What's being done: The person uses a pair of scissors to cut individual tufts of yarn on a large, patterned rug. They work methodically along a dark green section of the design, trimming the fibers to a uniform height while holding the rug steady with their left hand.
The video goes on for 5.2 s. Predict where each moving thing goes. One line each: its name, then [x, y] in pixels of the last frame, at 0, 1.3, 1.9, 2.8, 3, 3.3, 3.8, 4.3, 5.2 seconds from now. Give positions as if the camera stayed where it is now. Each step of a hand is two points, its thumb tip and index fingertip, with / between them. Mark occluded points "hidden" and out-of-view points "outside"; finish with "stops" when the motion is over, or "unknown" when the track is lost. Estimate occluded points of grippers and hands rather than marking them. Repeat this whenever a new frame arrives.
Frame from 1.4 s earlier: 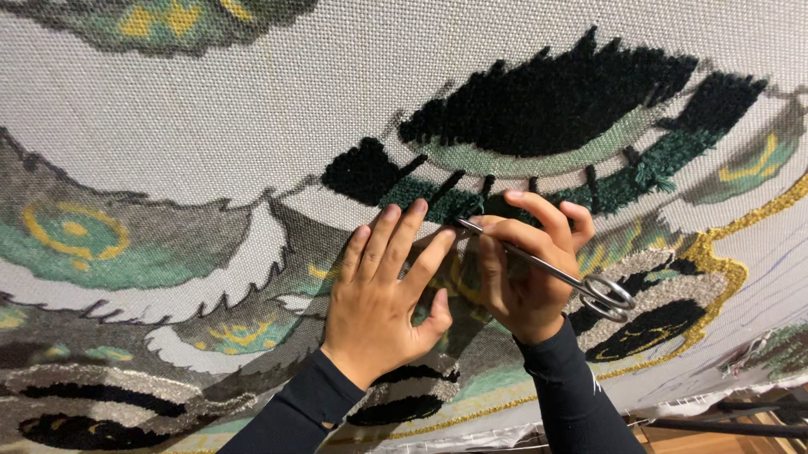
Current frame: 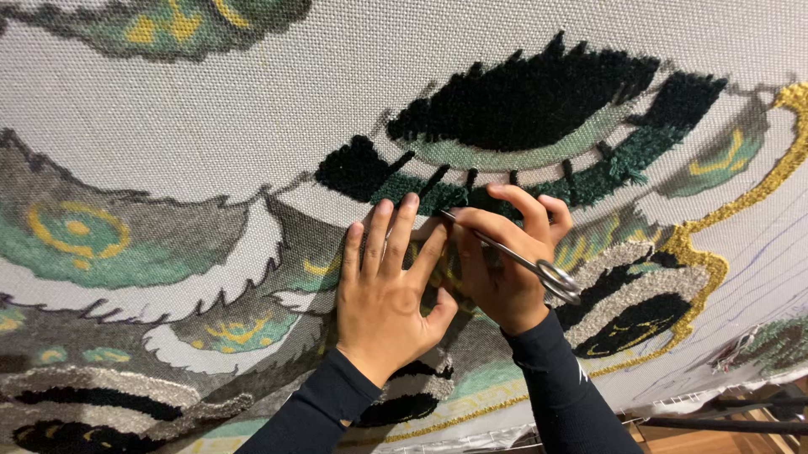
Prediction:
silver metal scissors: [515, 256] [506, 258] [513, 259] [522, 259] [528, 264] [523, 266] [532, 260] [521, 261] [523, 260]
right hand: [462, 226]/[462, 218] [455, 223]/[457, 218] [464, 226]/[464, 221] [470, 225]/[474, 219] [474, 229]/[477, 222] [473, 231]/[474, 232] [477, 228]/[478, 223] [470, 230]/[470, 228] [467, 235]/[472, 226]

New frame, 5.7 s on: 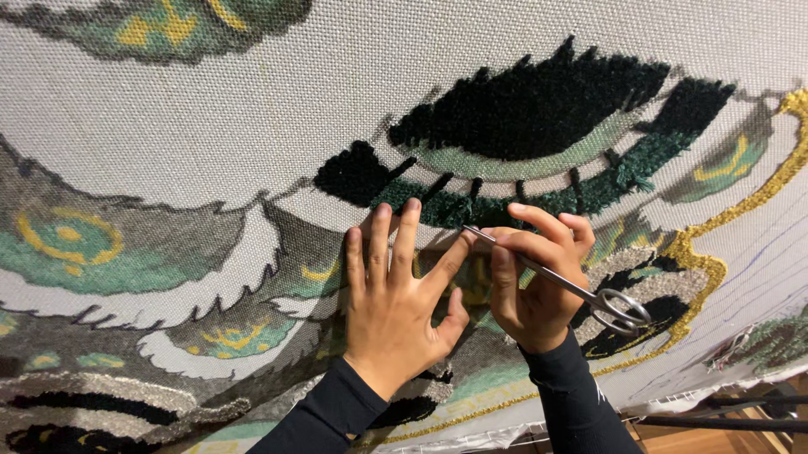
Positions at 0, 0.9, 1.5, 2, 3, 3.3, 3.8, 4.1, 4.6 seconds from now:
silver metal scissors: [554, 276] [537, 261] [549, 263] [558, 264] [533, 254] [551, 257] [532, 254] [552, 256] [535, 254]
left hand: [456, 290]/[469, 233] [458, 295]/[460, 233] [451, 284]/[466, 233] [440, 285]/[459, 235] [440, 282]/[451, 228] stops
right hand: [500, 241]/[505, 237] [480, 233]/[484, 227] [489, 233]/[492, 229] [500, 243]/[506, 234] [478, 229]/[480, 225] [491, 236]/[495, 230] [477, 229]/[481, 225] [491, 232]/[495, 228] [479, 234]/[480, 224]

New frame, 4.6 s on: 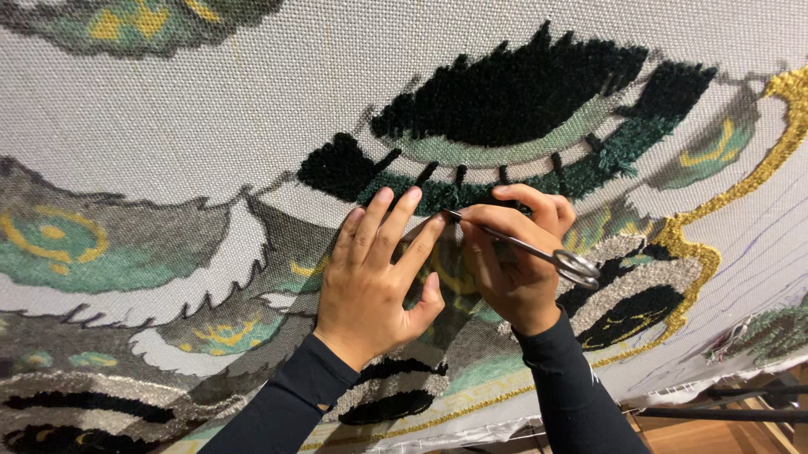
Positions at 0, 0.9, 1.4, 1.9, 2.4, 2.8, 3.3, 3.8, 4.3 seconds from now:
silver metal scissors: [524, 246] [544, 248] [513, 245] [532, 246] [539, 254] [529, 252] [529, 247] [536, 250] [539, 250]
right hand: [467, 227]/[468, 217] [485, 226]/[488, 220] [461, 220]/[464, 216] [472, 219]/[473, 215] [484, 229]/[487, 221] [473, 224]/[474, 220] [473, 219]/[474, 215] [480, 218]/[483, 216] [482, 219]/[484, 215]

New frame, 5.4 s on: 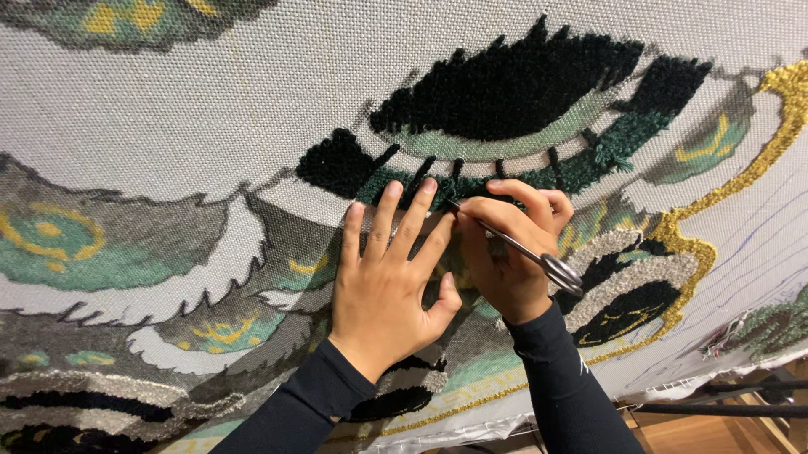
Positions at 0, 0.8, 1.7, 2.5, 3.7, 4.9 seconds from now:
right hand: [467, 216]/[467, 212] [465, 214]/[463, 211] [472, 220]/[472, 215] [467, 217]/[467, 216] [464, 219]/[465, 211] [479, 231]/[480, 223]

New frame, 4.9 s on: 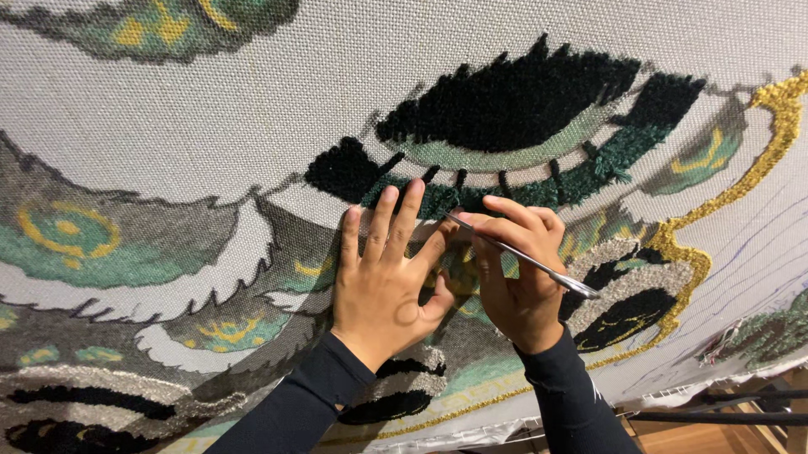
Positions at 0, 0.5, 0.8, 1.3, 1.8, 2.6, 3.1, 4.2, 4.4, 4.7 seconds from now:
silver metal scissors: [523, 256] [511, 250] [527, 254] [511, 252] [520, 254] [520, 249] [558, 255] [542, 242] [535, 237] [548, 240]
left hand: [444, 277]/[452, 221] [446, 279]/[446, 229] [445, 273]/[448, 225] [448, 285]/[448, 227] [445, 278]/[450, 223] [444, 282]/[454, 218] [448, 281]/[461, 222] [447, 273]/[447, 204] [447, 274]/[451, 204] [445, 269]/[450, 195]
right hand: [479, 234]/[480, 226] [468, 223]/[465, 212] [478, 229]/[485, 220] [466, 219]/[463, 211] [477, 229]/[481, 220] [476, 222]/[480, 213] [510, 230]/[524, 219] [493, 225]/[503, 204] [490, 214]/[491, 200] [500, 218]/[504, 202]

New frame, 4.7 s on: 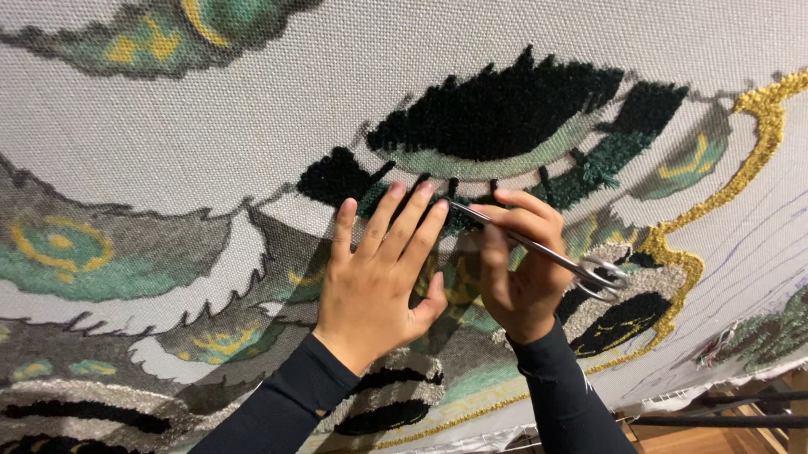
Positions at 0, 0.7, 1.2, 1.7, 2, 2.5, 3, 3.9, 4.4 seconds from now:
silver metal scissors: [538, 247] [511, 235] [537, 234] [541, 234] [536, 234] [538, 232] [517, 230] [533, 235] [531, 234]
right hand: [491, 225]/[495, 210] [468, 213]/[468, 199] [485, 214]/[482, 201] [490, 213]/[489, 204] [486, 213]/[485, 203] [488, 211]/[489, 202] [470, 206]/[469, 196] [482, 211]/[482, 200] [484, 212]/[482, 202]

